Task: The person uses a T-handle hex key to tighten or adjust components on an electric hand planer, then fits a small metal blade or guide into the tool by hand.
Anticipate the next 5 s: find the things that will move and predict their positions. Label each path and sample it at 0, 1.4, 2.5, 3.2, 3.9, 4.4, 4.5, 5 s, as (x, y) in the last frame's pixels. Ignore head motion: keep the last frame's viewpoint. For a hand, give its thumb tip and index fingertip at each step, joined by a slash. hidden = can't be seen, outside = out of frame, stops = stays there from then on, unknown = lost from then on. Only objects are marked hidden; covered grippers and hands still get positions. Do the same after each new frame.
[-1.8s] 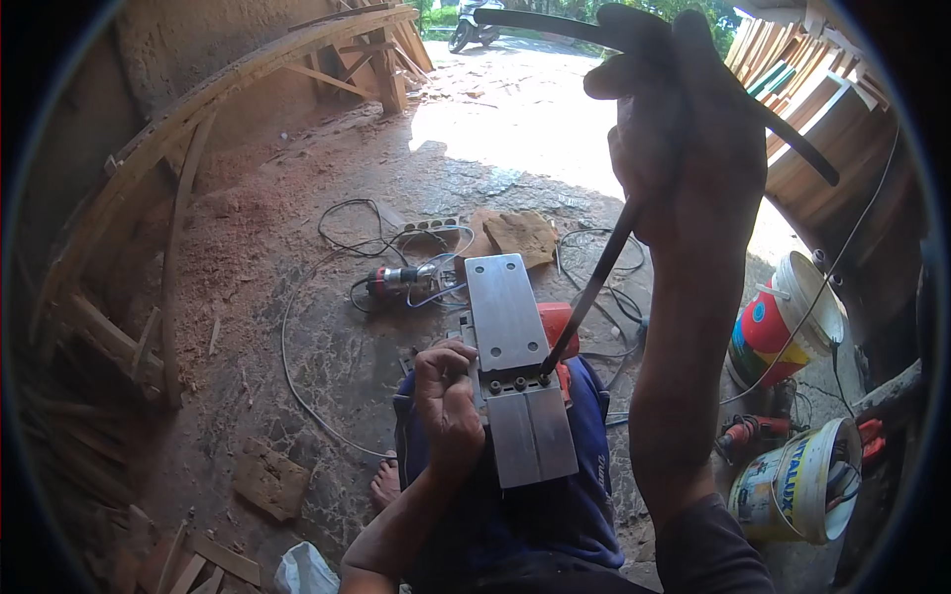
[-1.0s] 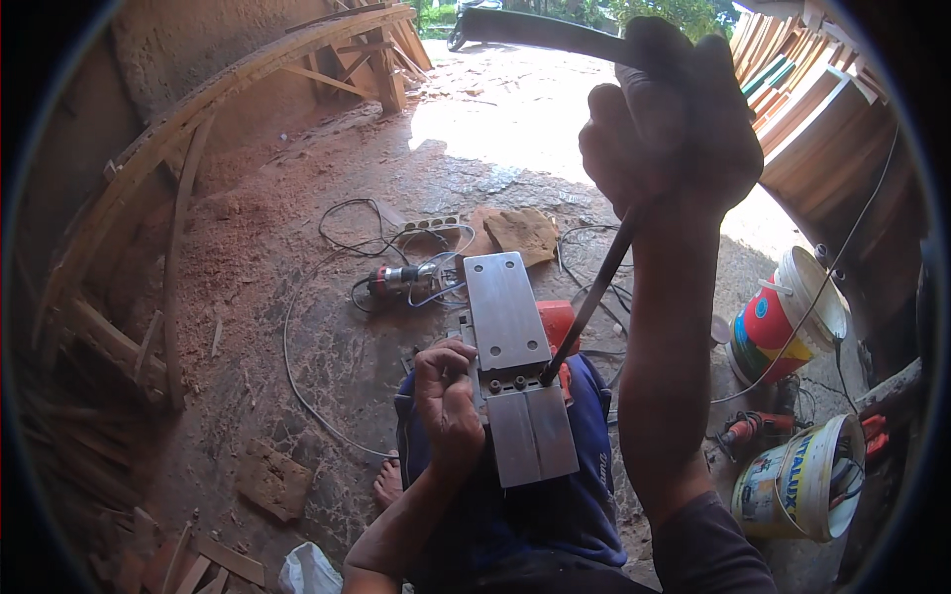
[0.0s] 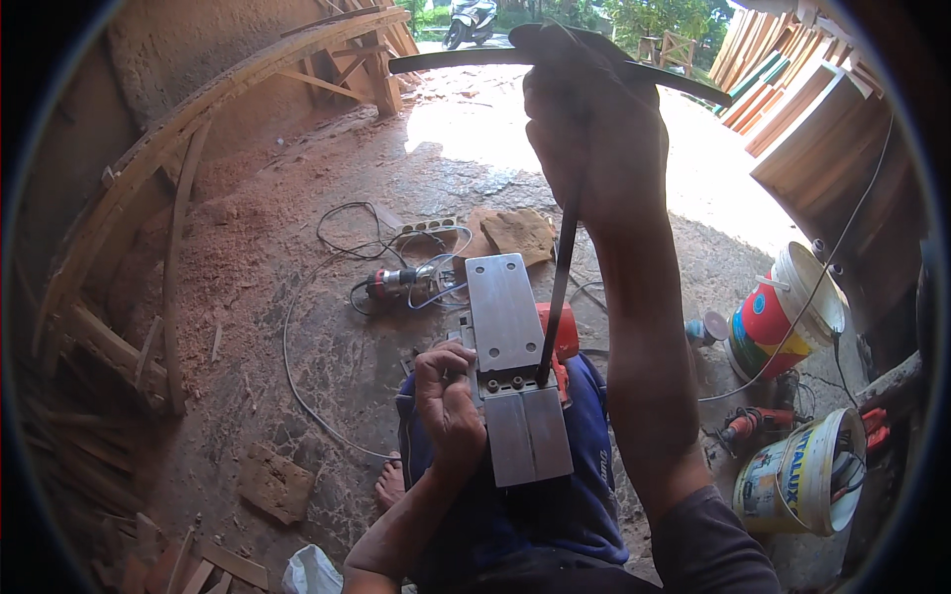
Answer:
red electric hand planer with silver sole: (516, 371) (509, 323) (504, 323) (495, 322) (511, 319) stops
black T-handle hex key: (571, 215) (576, 306) (573, 307) (565, 304) (577, 304) stops
left hand: (459, 382)/(463, 365) (457, 306)/(462, 312) (447, 303)/(455, 313) (439, 302)/(447, 315) (465, 311)/(463, 312) (459, 309)/(461, 312) (455, 307)/(461, 312) (450, 303)/(461, 312)
right hand: (551, 42)/(515, 48) (555, 283)/(551, 299) (554, 283)/(550, 300) (549, 283)/(546, 301) (556, 284)/(553, 301) stops

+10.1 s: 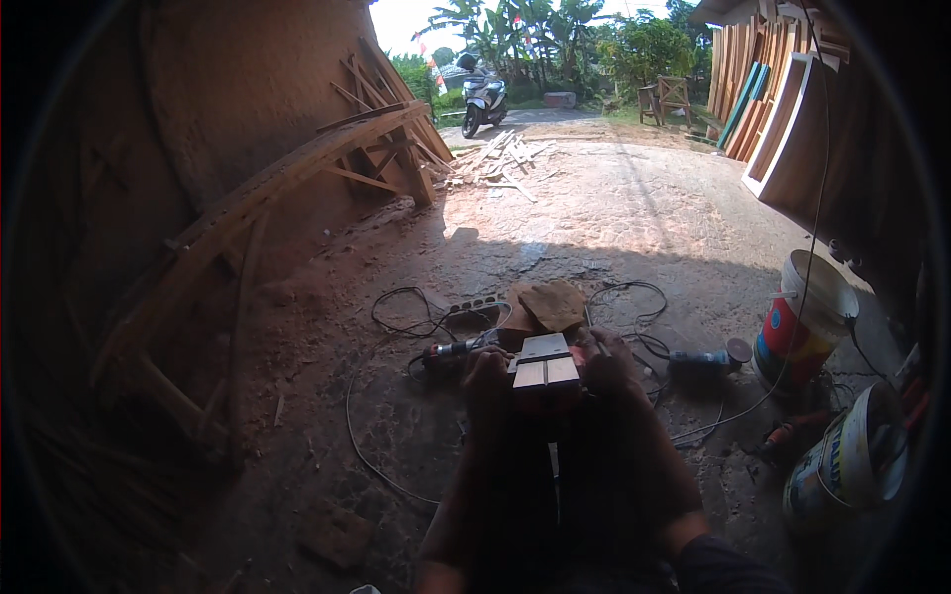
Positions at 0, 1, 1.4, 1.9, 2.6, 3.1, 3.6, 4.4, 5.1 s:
red electric hand planer with silver sole: (545, 367) (547, 378) (552, 410) stops
black T-handle hex key: (602, 347) (606, 355) (663, 266) (601, 275) (584, 274) (591, 276) (579, 279) (577, 287) (584, 271)
left hand: (499, 358)/(504, 367) (507, 372)/(503, 382) (510, 419)/(511, 431) (513, 416)/(514, 427) (514, 419)/(515, 426) (513, 419)/(515, 426) (510, 416)/(512, 427) stops
right hand: (586, 333)/(582, 342) (582, 333)/(582, 342) (716, 152)/(687, 166) (612, 133)/(593, 170) (554, 120)/(520, 161) (580, 114)/(546, 157) (556, 151)/(518, 161) (563, 144)/(534, 170) (594, 121)/(566, 152)

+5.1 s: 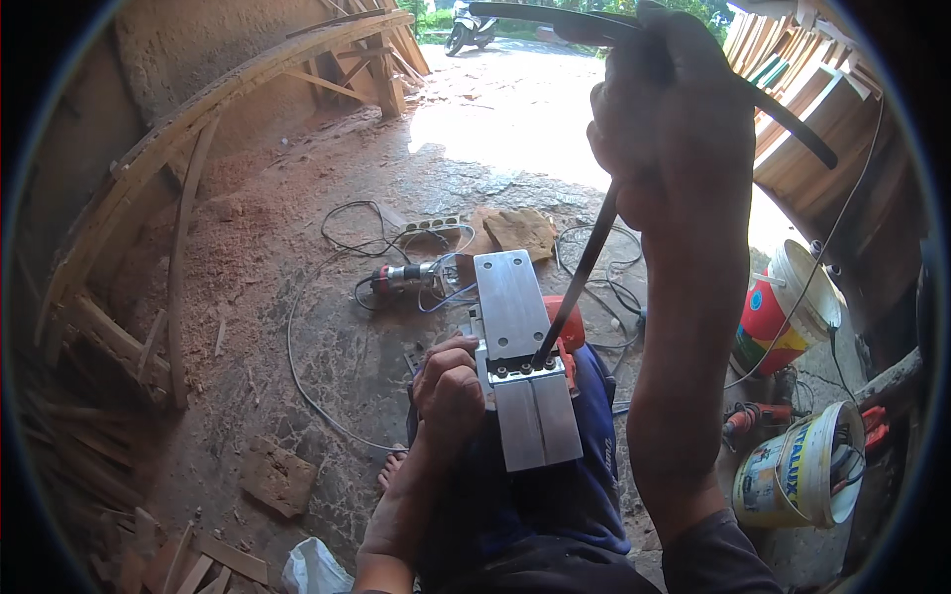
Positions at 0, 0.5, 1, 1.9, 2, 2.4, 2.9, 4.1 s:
red electric hand planer with silver sole: (526, 361) (528, 361) (524, 362) (529, 361) (526, 362) (527, 362) (521, 353) (516, 313)
black T-handle hex key: (611, 205) (561, 211) (531, 221) (519, 240) (515, 244) (518, 221) (681, 231) hidden
left hand: (473, 364)/(470, 379) (476, 368)/(473, 381) (471, 366)/(470, 381) (482, 370)/(478, 380) (478, 371)/(474, 381) (477, 367)/(475, 379) (469, 346)/(466, 361) (456, 295)/(464, 302)
right hand: (664, 13)/(620, 35) (570, 1)/(532, 56) (522, 25)/(469, 50) (509, 61)/(490, 35) (496, 48)/(488, 33) outside/(466, 39) (663, 78)/(647, 121) (556, 292)/(546, 300)

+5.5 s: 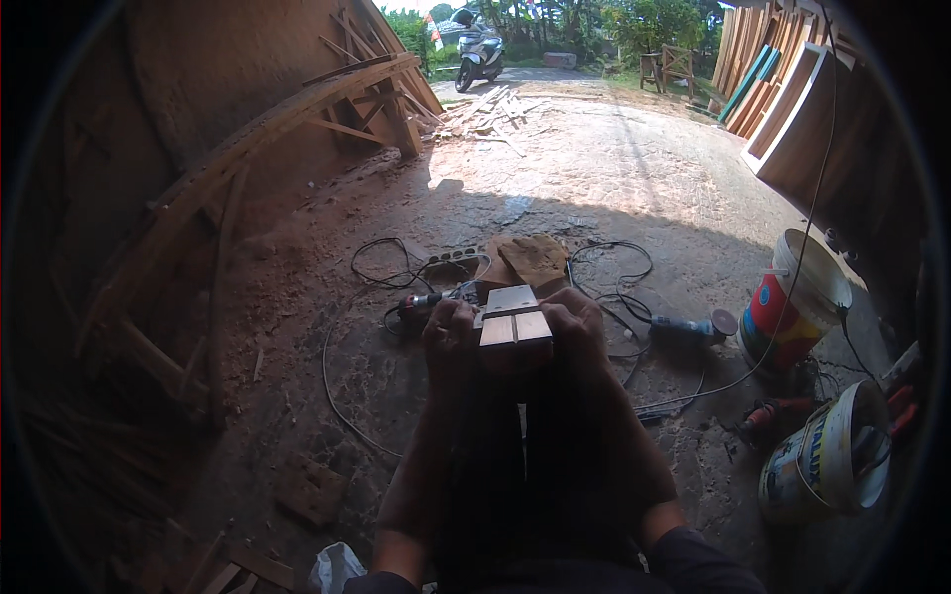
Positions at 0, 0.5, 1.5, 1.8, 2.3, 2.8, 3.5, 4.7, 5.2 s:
left hand: (461, 311)/(470, 316) (470, 311)/(471, 299) (476, 310)/(481, 296) (472, 308)/(475, 297) (473, 311)/(472, 295) (473, 309)/(471, 295) (474, 308)/(469, 297) (467, 319)/(462, 318) (465, 319)/(462, 315)

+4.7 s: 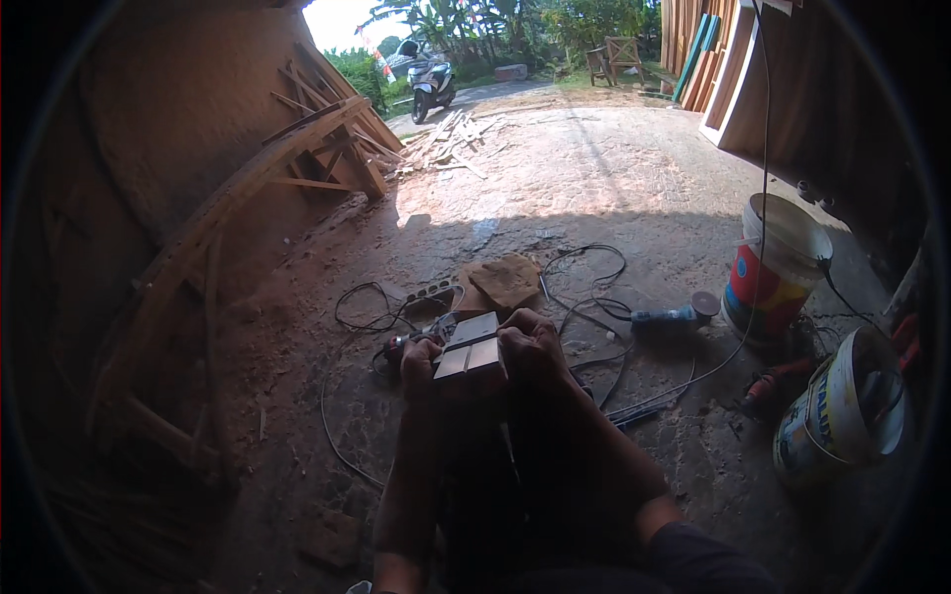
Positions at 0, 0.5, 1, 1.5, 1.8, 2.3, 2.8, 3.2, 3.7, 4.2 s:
red electric hand planer with silver sole: (471, 352) (471, 352) (482, 348) (482, 349) (475, 351) (481, 350) (482, 352) (487, 390) stops
black T-handle hex key: hidden hidden hidden hidden hidden hidden hidden hidden (645, 433) (539, 286)
left hand: (442, 353)/(438, 353) (441, 353)/(438, 350) (445, 349)/(442, 345) (438, 348)/(438, 347) (435, 350)/(434, 346) (439, 351)/(439, 347) (436, 357)/(434, 349) (449, 407)/(433, 384) (452, 416)/(431, 393) (459, 412)/(440, 388)
right hand: (504, 334)/(502, 338) (503, 333)/(497, 339) (510, 327)/(506, 333) (513, 328)/(511, 334) (512, 329)/(509, 334) (513, 330)/(512, 334) (548, 323)/(545, 316) (625, 451)/(633, 437) (645, 430)/(647, 424) (567, 298)/(524, 272)

